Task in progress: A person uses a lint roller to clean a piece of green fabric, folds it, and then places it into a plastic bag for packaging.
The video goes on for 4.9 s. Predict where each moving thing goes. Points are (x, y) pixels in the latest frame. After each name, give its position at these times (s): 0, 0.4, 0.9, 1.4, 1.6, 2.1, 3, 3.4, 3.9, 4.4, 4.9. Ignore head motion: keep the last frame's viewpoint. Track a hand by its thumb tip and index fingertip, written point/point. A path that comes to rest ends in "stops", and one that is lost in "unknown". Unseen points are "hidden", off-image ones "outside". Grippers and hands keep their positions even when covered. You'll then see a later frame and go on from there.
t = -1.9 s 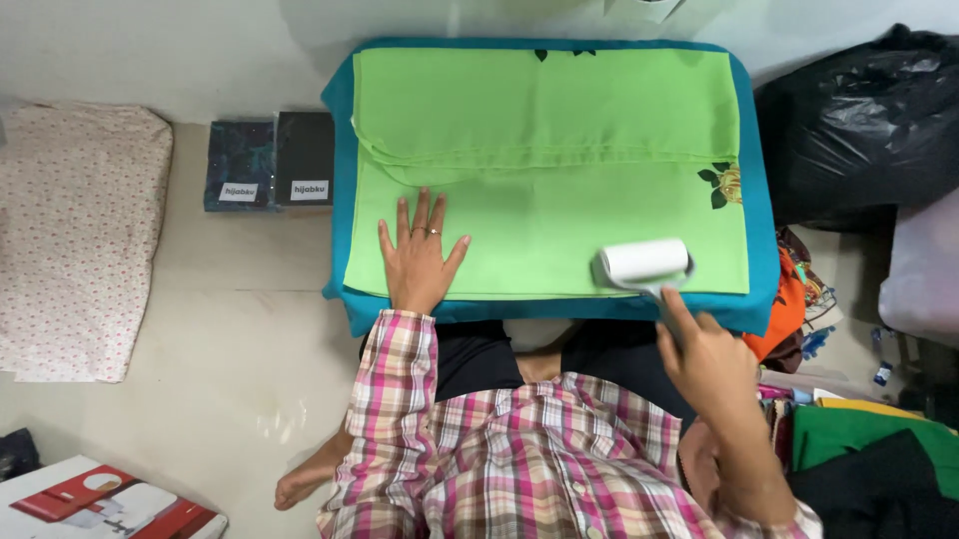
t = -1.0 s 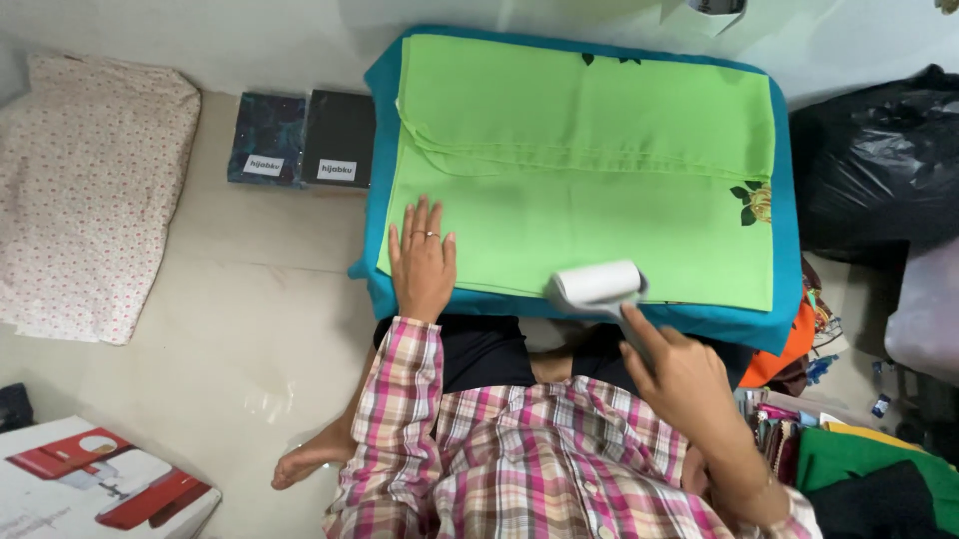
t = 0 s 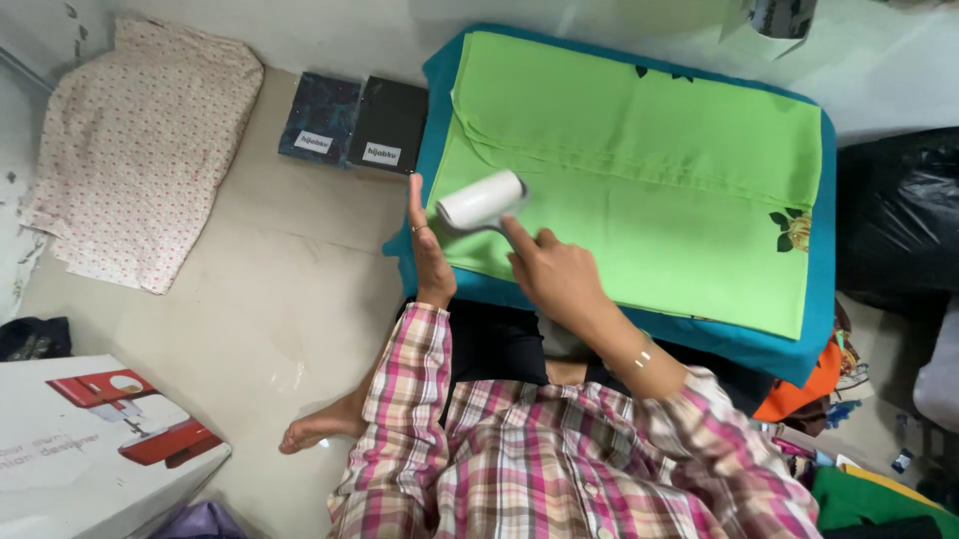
white lint roller with grey handle: (482, 205) (534, 271) (624, 232) (735, 196) (724, 248) (809, 214) hidden hidden hidden hidden hidden
green fabric with floral print: (629, 186) (629, 186) (629, 186) (629, 186) (629, 186) (629, 186) (629, 186) (633, 182) (624, 180) (639, 142) (627, 141)
left hand: (424, 238)/(414, 178) (453, 227)/(457, 178) (515, 234)/(488, 188) (526, 245)/(493, 189) (526, 248)/(492, 191) (521, 252)/(481, 187) (528, 272)/(495, 209) (505, 288)/(505, 257) (424, 249)/(442, 239) (448, 56)/(452, 54) (468, 49)/(471, 56)
right hand: (515, 261)/(507, 225) (565, 324)/(561, 286) (622, 298)/(633, 261) (720, 257)/(738, 223) (709, 308)/(725, 275) (796, 268)/(822, 234) outside (921, 253)/(927, 245) (797, 341)/(789, 302) (868, 139)/(870, 132) (805, 111)/(816, 112)

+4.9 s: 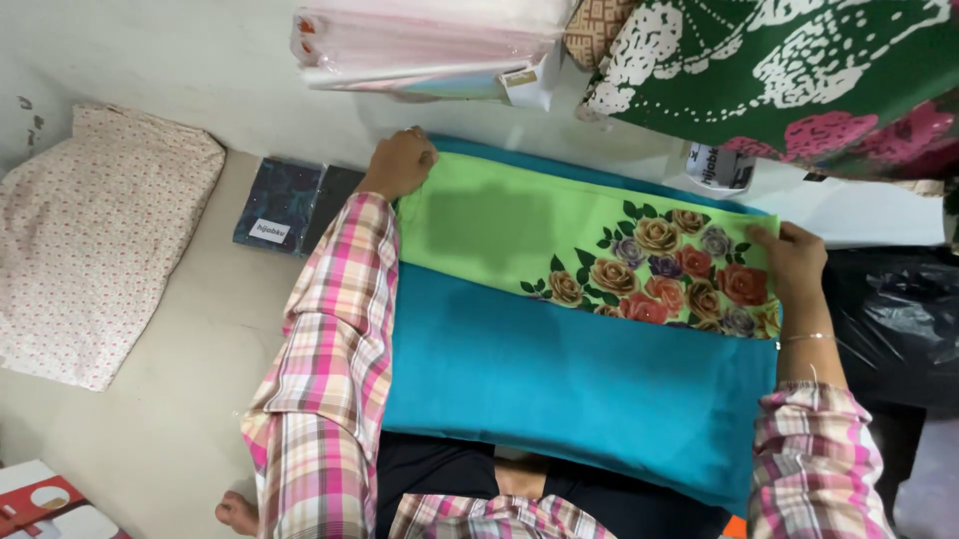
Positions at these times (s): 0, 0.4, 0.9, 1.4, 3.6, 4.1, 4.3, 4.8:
green fabric with floral print: (587, 243) (590, 258) (606, 374) (577, 362) (708, 241) (655, 439) (590, 469) (572, 358)
left hand: (429, 157)/(432, 162) (418, 188)/(420, 181) (365, 257)/(369, 256) (457, 286)/(461, 268) (451, 86)/(464, 82) (181, 394)/(89, 425) (277, 489)/(302, 462) (349, 471)/(359, 469)
right hand: (754, 231)/(765, 231) (789, 278)/(790, 276) (863, 356)/(862, 352) (730, 355)/(733, 331) unknown

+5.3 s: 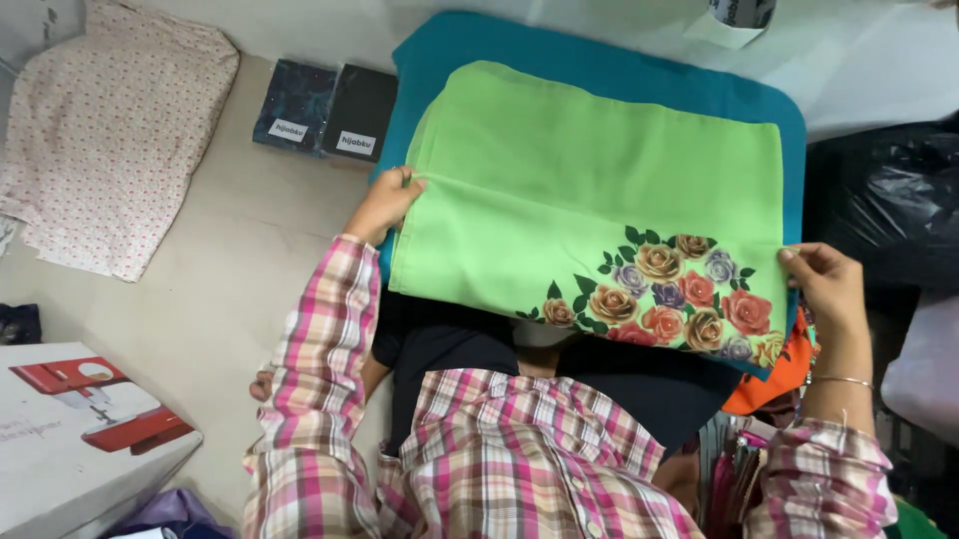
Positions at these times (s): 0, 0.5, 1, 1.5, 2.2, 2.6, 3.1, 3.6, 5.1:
green fabric with floral print: (592, 213) (595, 213) (595, 212) (598, 219) (591, 218) (600, 217) (601, 228) (604, 218) (594, 262)
left hand: (420, 185)/(420, 179) (417, 213)/(411, 200) (425, 203)/(415, 181) (459, 131)/(427, 117) (427, 214)/(434, 203) (426, 207)/(421, 167) (457, 106)/(447, 95) (438, 103)/(439, 88) (412, 270)/(421, 263)
right hand: (785, 253)/(785, 252) (791, 250)/(792, 252) (783, 268)/(791, 258) (771, 218)/(789, 206) (768, 274)/(775, 264) (782, 266)/(790, 252) (759, 175)/(785, 166) (844, 173)/(849, 158) (770, 359)/(762, 348)

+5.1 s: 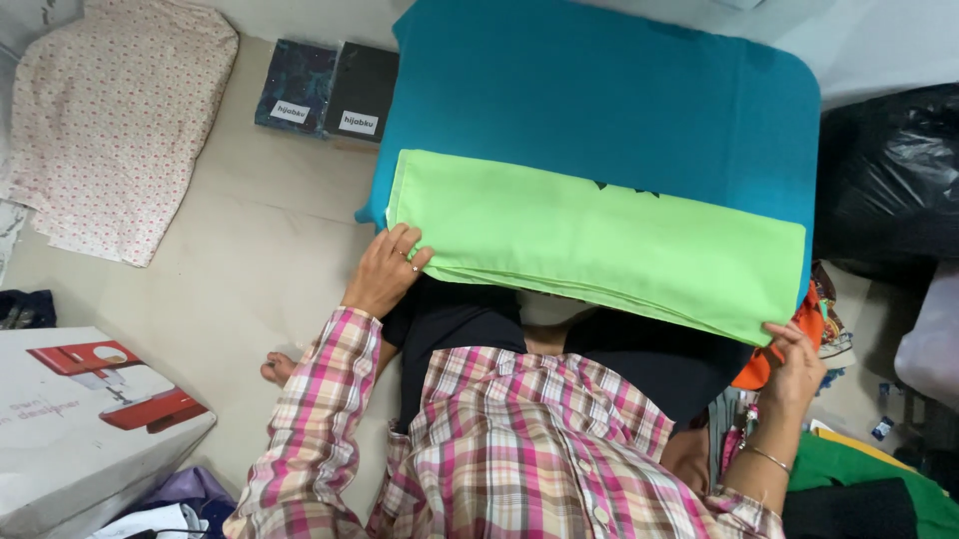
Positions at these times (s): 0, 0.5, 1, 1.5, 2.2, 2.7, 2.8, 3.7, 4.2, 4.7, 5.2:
green fabric with floral print: (599, 244) (602, 243) (626, 225) (663, 94) (593, 167) (594, 161) stops
left hand: (415, 256)/(424, 248) (411, 260)/(414, 256) (388, 194)/(401, 184) (375, 96)/(392, 81) (472, 217)/(471, 200) (478, 221)/(470, 197) (473, 212)/(468, 199) (405, 134)/(417, 136) (431, 188)/(427, 190) (485, 158)/(478, 151) (494, 152)/(474, 110)
right hand: (779, 340)/(772, 328) (776, 330)/(779, 332) (897, 263)/(890, 279) (935, 178)/(937, 188) (783, 237)/(799, 225) (843, 158)/(840, 142) (856, 140)/(850, 123) (859, 150)/(863, 132) (786, 212)/(786, 195) unknown

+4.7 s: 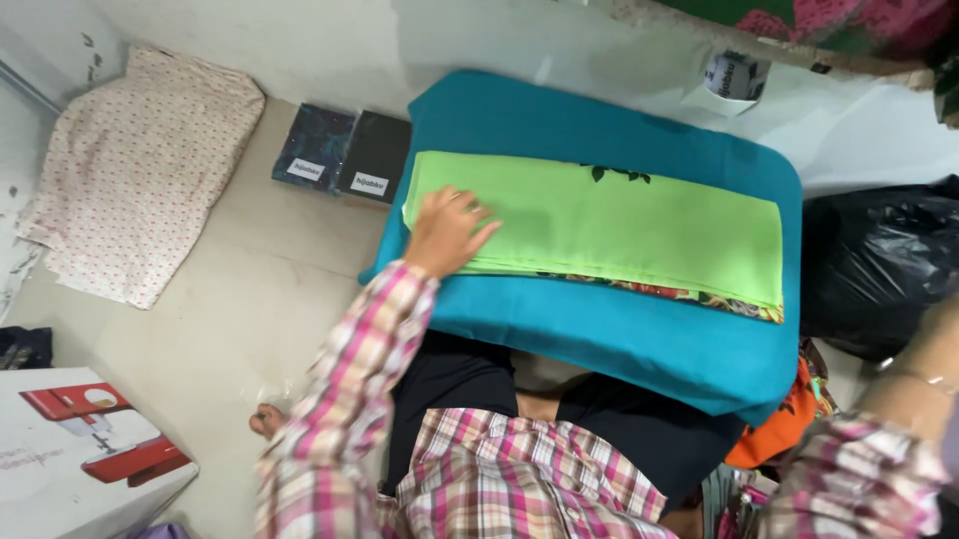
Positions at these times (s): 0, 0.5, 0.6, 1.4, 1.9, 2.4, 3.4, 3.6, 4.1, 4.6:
white lint roller with grey handle: hidden hidden hidden (501, 226) (535, 221) (599, 227) (740, 209) (727, 272) (762, 237) (601, 233)
left hand: (495, 223)/(488, 216) (503, 218)/(487, 179) (489, 211)/(469, 174) (461, 189)/(448, 151) (494, 209)/(476, 171) (504, 219)/(478, 174) (508, 228)/(479, 172) (509, 230)/(476, 173) (510, 243)/(471, 172) (516, 225)/(505, 188)

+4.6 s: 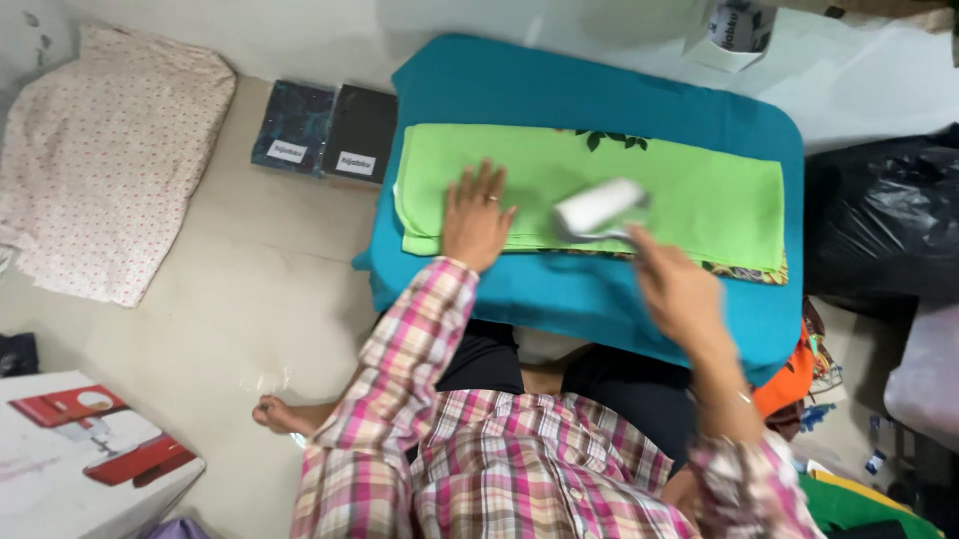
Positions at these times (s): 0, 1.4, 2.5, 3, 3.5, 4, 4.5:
white lint roller with grey handle: (602, 211) (757, 245) (459, 142) (470, 153) (487, 218) (481, 181) (550, 146)
left hand: (512, 206)/(499, 167) (528, 228)/(501, 173) (430, 208)/(407, 166) (429, 208)/(408, 163) (427, 206)/(411, 162) (462, 197)/(436, 160) (493, 202)/(476, 169)
right hand: (641, 266)/(635, 224) (750, 301)/(770, 265) (479, 195)/(478, 158) (485, 208)/(485, 171) (502, 279)/(505, 237) (494, 244)/(497, 201) (558, 200)/(564, 164)

